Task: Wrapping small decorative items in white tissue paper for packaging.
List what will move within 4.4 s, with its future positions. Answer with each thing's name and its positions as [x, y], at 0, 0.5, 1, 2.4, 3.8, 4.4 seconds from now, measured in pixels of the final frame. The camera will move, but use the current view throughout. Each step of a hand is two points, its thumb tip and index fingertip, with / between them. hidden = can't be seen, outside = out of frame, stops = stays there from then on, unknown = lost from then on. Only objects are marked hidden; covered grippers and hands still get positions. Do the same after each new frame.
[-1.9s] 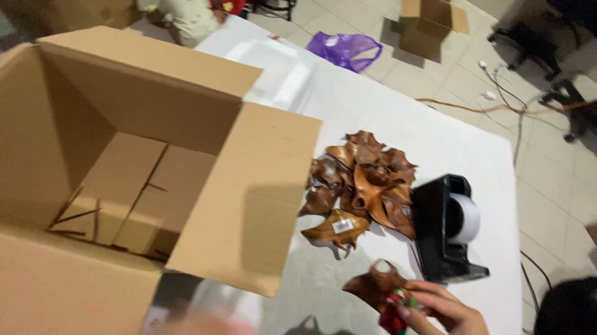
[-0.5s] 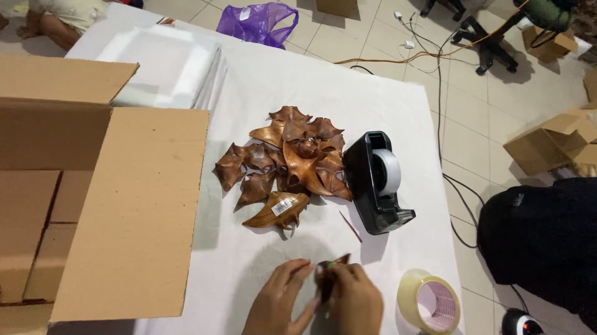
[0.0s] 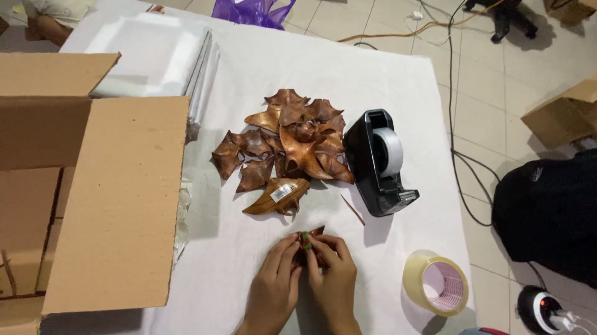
brown ray-shaped ornament: [308, 244] [303, 233] [306, 234] [323, 211] [341, 196] [328, 221]
red and green ornament: [306, 243] [311, 231] [312, 247] [356, 228] [362, 196] [334, 215]
left hand: [296, 266]/[300, 242] [300, 251]/[297, 232] [299, 251]/[298, 236] [326, 298]/[317, 215] [331, 183]/[345, 199] [307, 174]/[347, 181]
right hand: [311, 251]/[309, 238] [319, 234]/[314, 221] [313, 243]/[312, 237] [358, 223]/[362, 214] [369, 203]/[363, 189] [340, 219]/[336, 206]

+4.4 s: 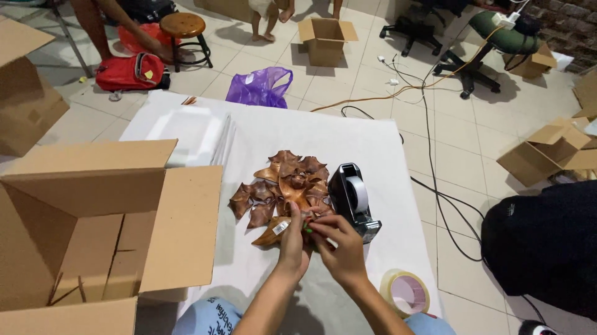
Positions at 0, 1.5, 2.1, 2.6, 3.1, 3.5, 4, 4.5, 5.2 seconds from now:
brown ray-shaped ornament: [307, 234] [304, 236] [310, 239] [315, 242] [321, 239] [310, 235] [295, 223] [280, 212] [266, 212]
red and green ornament: [309, 228] [311, 219] [321, 211] [317, 212] [326, 218] [310, 208] [294, 227] [354, 221] [393, 195]
left hand: [291, 203]/[319, 207] [289, 196]/[326, 200] [300, 198]/[311, 195] [293, 197]/[309, 194] [305, 196]/[344, 234] [299, 198]/[327, 204] [289, 198]/[305, 204] [251, 192]/[279, 193] [239, 192]/[266, 189]
right hand: [313, 231]/[309, 222] [296, 247]/[301, 212] [311, 235]/[316, 206] [315, 233]/[309, 212] [337, 220]/[331, 201] [314, 221]/[312, 205] [292, 253]/[292, 222] [362, 216]/[361, 207] [400, 206]/[405, 190]

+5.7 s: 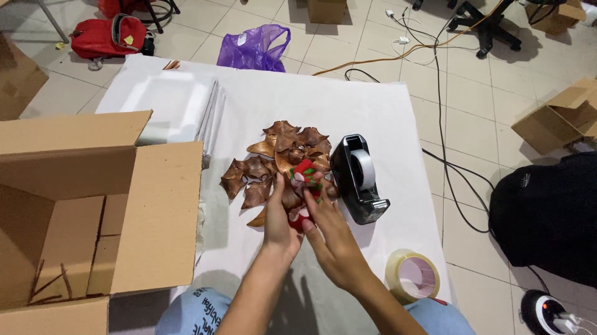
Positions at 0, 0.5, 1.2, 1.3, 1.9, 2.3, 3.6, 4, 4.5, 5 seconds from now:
brown ray-shaped ornament: [292, 197] [291, 214] [294, 217] [295, 217] [293, 214] [296, 214] [317, 236] [315, 232] [296, 209] [278, 187]
red and green ornament: [302, 191] [298, 193] [302, 197] [303, 197] [304, 197] [305, 192] [337, 246] [330, 185] [295, 193] [295, 196]
left hand: [280, 173]/[310, 169] [278, 174]/[309, 175] [292, 176]/[320, 177] [293, 177]/[321, 178] [290, 173]/[318, 176] [283, 179]/[323, 179] [309, 186]/[342, 219] [305, 177]/[343, 191] [276, 172]/[308, 177] [266, 170]/[294, 171]
right hand: [305, 223]/[303, 189] [299, 231]/[296, 213] [301, 232]/[290, 205] [303, 230]/[292, 202] [300, 234]/[292, 205] [300, 230]/[294, 200] [327, 218]/[323, 205] [321, 204]/[318, 189] [292, 236]/[284, 204] [296, 236]/[283, 208]

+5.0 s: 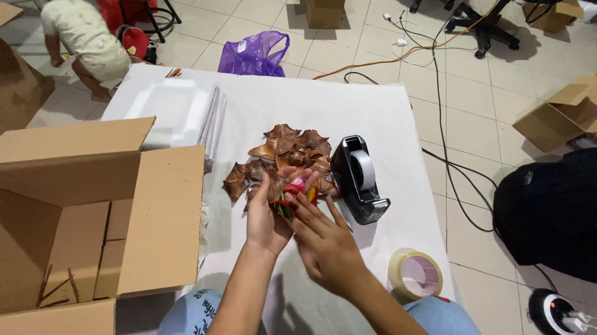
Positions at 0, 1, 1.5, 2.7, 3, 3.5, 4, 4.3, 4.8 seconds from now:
brown ray-shaped ornament: [278, 188] [299, 182] [303, 181] [315, 184] [314, 186] [315, 188] [311, 195] [316, 199] [318, 200]
red and green ornament: [295, 196] [342, 189] [323, 192] [325, 204] [326, 206] [328, 212] [331, 199] [335, 194] [345, 196]
left hand: [266, 171]/[294, 171] [281, 170]/[287, 174] [305, 178]/[305, 165] [315, 188]/[318, 182] [317, 190]/[319, 183] [324, 194]/[315, 189] [324, 183]/[326, 189] [325, 187]/[330, 191] [327, 186]/[332, 192]
right hand: [297, 235]/[283, 208] [356, 193]/[354, 166] [324, 205]/[317, 174] [319, 213]/[319, 196] [322, 213]/[324, 200] [328, 209]/[342, 180] [334, 196]/[335, 183] [335, 194]/[338, 192] [352, 189]/[349, 184]

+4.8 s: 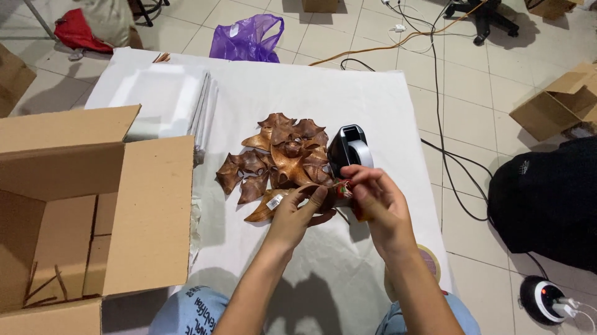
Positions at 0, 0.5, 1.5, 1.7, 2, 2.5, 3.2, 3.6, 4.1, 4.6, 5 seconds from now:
brown ray-shaped ornament: [319, 199] [316, 198] [325, 200] [333, 203] [333, 199] [324, 193] [317, 195] [323, 186] stops
red and green ornament: [348, 195] [345, 179] [347, 193] [347, 187] [347, 177] [346, 180] [332, 194] [323, 192] [322, 198] stops
left hand: [328, 184]/[333, 190] [326, 184]/[331, 191] [335, 187]/[336, 192] [330, 186]/[332, 195] [323, 184]/[327, 195] [316, 181]/[323, 195] [319, 191]/[322, 183] [316, 186]/[320, 176] [325, 185]/[327, 181] [316, 186]/[328, 192] [322, 188]/[330, 188]
right hand: [355, 188]/[352, 182] [337, 193]/[338, 187] [331, 198]/[339, 182] [342, 187]/[342, 181] [362, 170]/[361, 164] [363, 172]/[362, 166] [340, 186]/[341, 181] [326, 199]/[319, 190] [331, 196]/[324, 189] stops

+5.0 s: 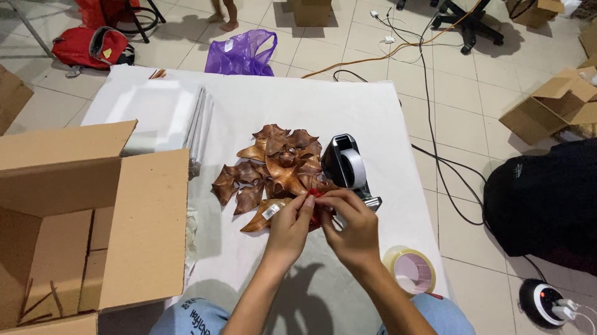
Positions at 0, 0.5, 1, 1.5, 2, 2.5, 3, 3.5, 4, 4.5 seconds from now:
brown ray-shaped ornament: [317, 195] [319, 197] [317, 195] [311, 190] [313, 200] [324, 201] [317, 196] [304, 192] [291, 202] [295, 200]
red and green ornament: [315, 207] [309, 221] [313, 217] [317, 203] [327, 196] [345, 197] [340, 199] [324, 201] [304, 219] [296, 231]
left hand: [314, 197]/[322, 197] [315, 196]/[320, 198] [313, 199]/[310, 194] [306, 201]/[301, 189] [313, 209]/[310, 191] [314, 215]/[313, 194] [298, 206]/[305, 187] [282, 188]/[299, 175] [276, 184]/[289, 171] [280, 187]/[292, 172]
right hand: [324, 206]/[316, 201] [314, 216]/[305, 211] [325, 216]/[315, 217] [334, 201]/[327, 196] [328, 200]/[328, 193] [345, 188]/[350, 185] [344, 193]/[350, 185] [318, 216]/[314, 218] [302, 239]/[286, 245] [307, 233]/[295, 236]

